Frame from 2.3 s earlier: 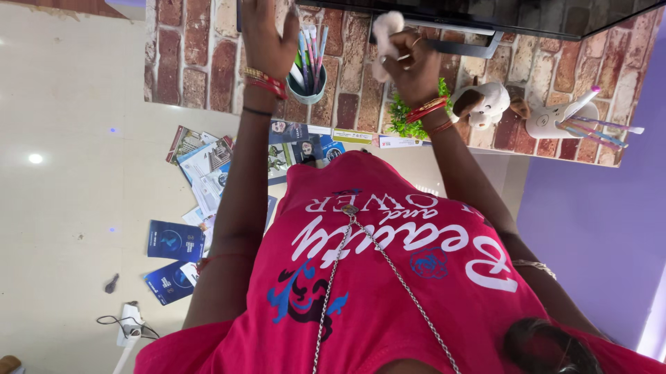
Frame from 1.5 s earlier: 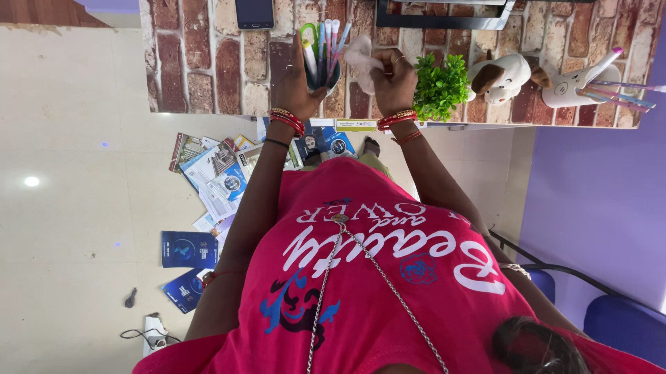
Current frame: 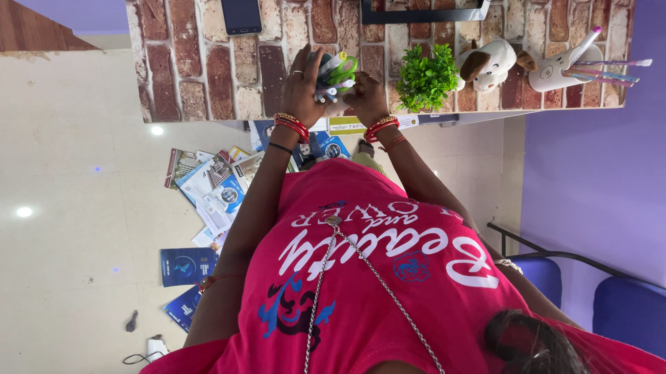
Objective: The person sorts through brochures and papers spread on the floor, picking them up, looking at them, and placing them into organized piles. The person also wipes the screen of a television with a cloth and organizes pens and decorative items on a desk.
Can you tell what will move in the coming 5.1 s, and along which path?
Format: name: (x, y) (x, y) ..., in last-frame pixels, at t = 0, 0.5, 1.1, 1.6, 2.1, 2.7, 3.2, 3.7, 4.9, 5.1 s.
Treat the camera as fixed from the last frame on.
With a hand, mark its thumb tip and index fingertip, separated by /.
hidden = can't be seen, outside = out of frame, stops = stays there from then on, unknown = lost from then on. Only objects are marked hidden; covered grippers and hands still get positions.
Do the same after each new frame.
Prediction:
pale pink cloth: (337, 108) (336, 119) (346, 66) (349, 70) (348, 78) (331, 97) (347, 78) (406, 97) (398, 116) (423, 93)
teal pen holder with pens: (333, 77) (333, 89) (326, 84) (328, 86) (326, 85) (328, 63) (307, 56) (312, 64) (302, 77) (302, 77)
left hand: (326, 98)/(319, 49) (313, 86)/(315, 55) (320, 103)/(305, 57) (323, 102)/(317, 55) (334, 105)/(313, 51) (331, 79)/(281, 35) (318, 71)/(280, 22) (303, 88)/(283, 26) (353, 85)/(370, 78) (352, 87)/(372, 76)
right hand: (346, 95)/(347, 78) (344, 109)/(350, 84) (350, 83)/(348, 66) (350, 83)/(350, 63) (341, 87)/(343, 71) (339, 91)/(331, 87) (366, 80)/(355, 73) (426, 101)/(417, 84) (407, 120)/(399, 98) (436, 101)/(431, 82)

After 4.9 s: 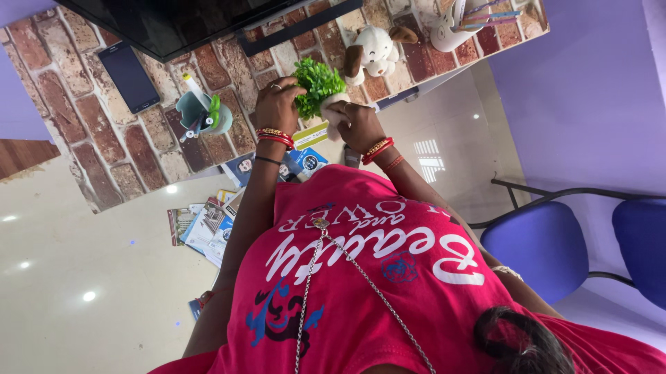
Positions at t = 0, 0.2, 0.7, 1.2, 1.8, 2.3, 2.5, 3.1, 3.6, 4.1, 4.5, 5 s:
pale pink cloth: (334, 119) (351, 93) (369, 72) (378, 61) (437, 30) (424, 72) (405, 82) (309, 118) (223, 134) (165, 32) outside hidden
small green potted plant: (319, 88) (316, 86) (319, 69) stops
white and brown toy dog: (374, 52) (374, 52) (371, 36) (366, 38) (343, 69) stops
left hand: (290, 99)/(303, 90) (288, 102)/(303, 87) (343, 69)/(351, 36) (346, 94)/(349, 56) (399, 75)/(412, 35) (397, 95)/(408, 57) (387, 89)/(392, 49) (296, 120)/(292, 106) (215, 163)/(211, 154) (180, 167)/(177, 159) (189, 164)/(187, 156) (189, 186)/(184, 178)
right hand: (344, 121)/(330, 103) (365, 98)/(355, 81) (382, 75)/(366, 63) (392, 71)/(380, 57) (445, 53)/(438, 35) (441, 74)/(435, 62) (421, 78)/(412, 69) (330, 117)/(316, 95) (234, 127)/(216, 95) (178, 33)/(167, 8) (198, 47)/(184, 26) (212, 92)/(202, 80)

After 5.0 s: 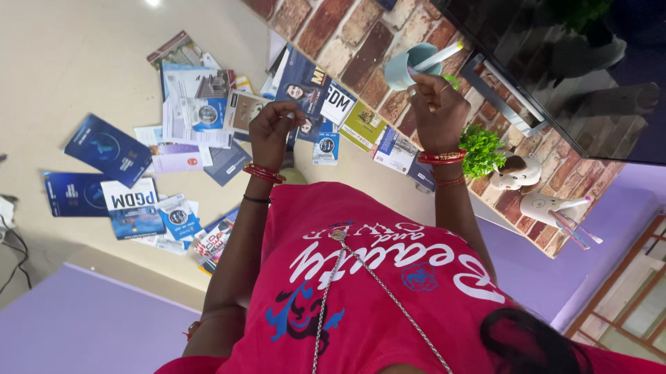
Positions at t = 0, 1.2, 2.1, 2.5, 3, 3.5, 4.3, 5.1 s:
blue brochure with yellow edge: hidden (253, 321) (253, 321) (253, 321) (253, 321) (253, 321) (256, 274) (277, 269)
left hand: (289, 117)/(293, 108) (211, 305)/(208, 298) (163, 273)/(155, 271) (172, 265)/(165, 264) (192, 242)/(184, 240) (220, 256)/(212, 254) (227, 276)/(215, 283) (234, 278)/(222, 291)
right hand: (409, 92)/(413, 76) (235, 249)/(223, 239) (170, 213)/(156, 209) (226, 183)/(205, 157) (235, 172)/(215, 142) (231, 164)/(214, 138) (229, 218)/(205, 226) (206, 228)/(194, 224)

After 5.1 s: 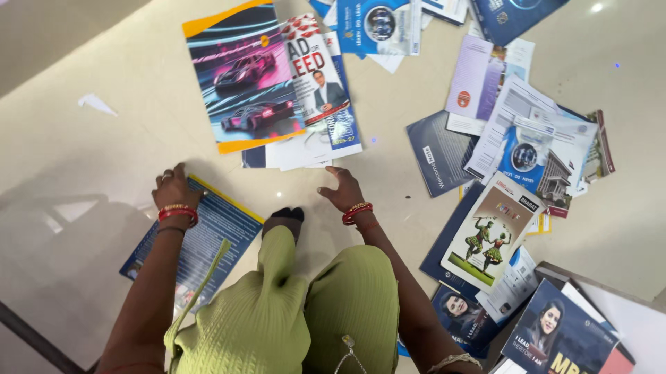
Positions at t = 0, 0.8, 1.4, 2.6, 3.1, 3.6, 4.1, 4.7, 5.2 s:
blue brochure with yellow edge: (195, 241) (215, 241) (182, 233) (486, 111) (548, 116) (630, 148) outside (652, 319) (647, 325)
left hand: (205, 193)/(183, 165) (208, 203)/(197, 189) (239, 166)/(236, 167) (412, 105)/(424, 80) (473, 95)/(482, 86) (527, 140)/(535, 134) (565, 187)/(588, 178) (531, 193)/(543, 192) (514, 207)/(524, 207)
right hand: (320, 190)/(329, 168) (325, 182)/(333, 164) (319, 189)/(328, 158) (474, 155)/(492, 133) (471, 167)/(487, 151) (518, 220)/(539, 211) (540, 310)/(564, 320) (565, 319)/(558, 316) (453, 292)/(465, 314)

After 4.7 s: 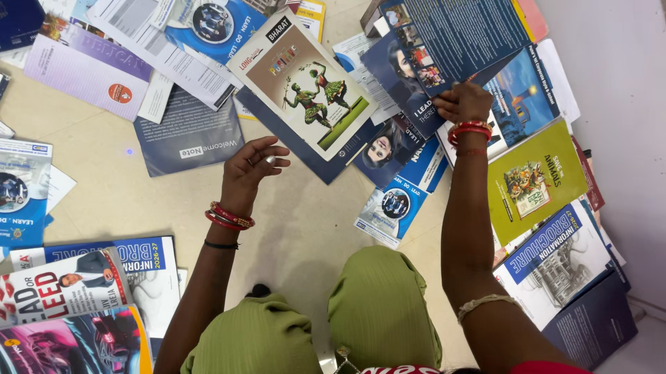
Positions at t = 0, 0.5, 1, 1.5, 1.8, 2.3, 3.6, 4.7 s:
blue brochure with yellow edge: (458, 36) (452, 69) stops
notebook with dancers on cover: (302, 83) (302, 83) (302, 83) (302, 83) (302, 83) (302, 83) (304, 154) (471, 120)
left hand: (273, 161)/(277, 140) (292, 168)/(298, 149) (306, 175)/(312, 158) (311, 177)/(318, 163) (307, 183)/(314, 170) (297, 181)/(303, 168) (319, 217)/(326, 211) (290, 190)/(302, 180)
right hand: (456, 87)/(454, 88) (405, 181)/(432, 173) (407, 183)/(440, 170) (379, 204)/(382, 194) (378, 217)/(407, 203) (358, 181)/(370, 161) (350, 185)/(344, 187) (448, 148)/(431, 149)

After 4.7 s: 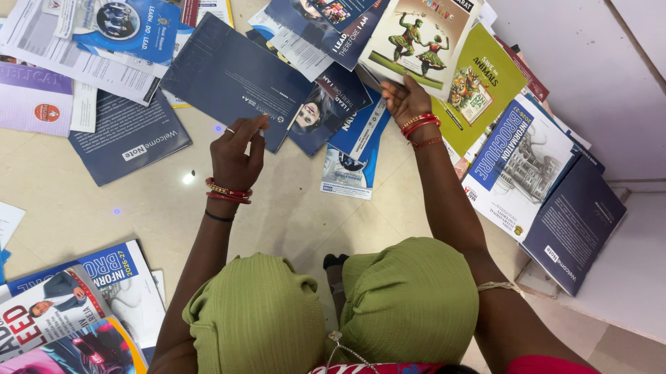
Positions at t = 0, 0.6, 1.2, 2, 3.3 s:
notebook with dancers on cover: (421, 39) (407, 41) stops
plain navy booklet: (237, 81) (237, 81) (237, 81) (237, 81) (259, 127)
left hand: (258, 131)/(266, 114) (265, 134)/(273, 119) (266, 138)/(274, 125) (268, 142)/(275, 130) (275, 166)/(274, 149)
right hand: (408, 75)/(393, 82) (343, 98)/(341, 83) (328, 77)/(337, 59) (318, 64)/(313, 52) (337, 169)/(333, 144)

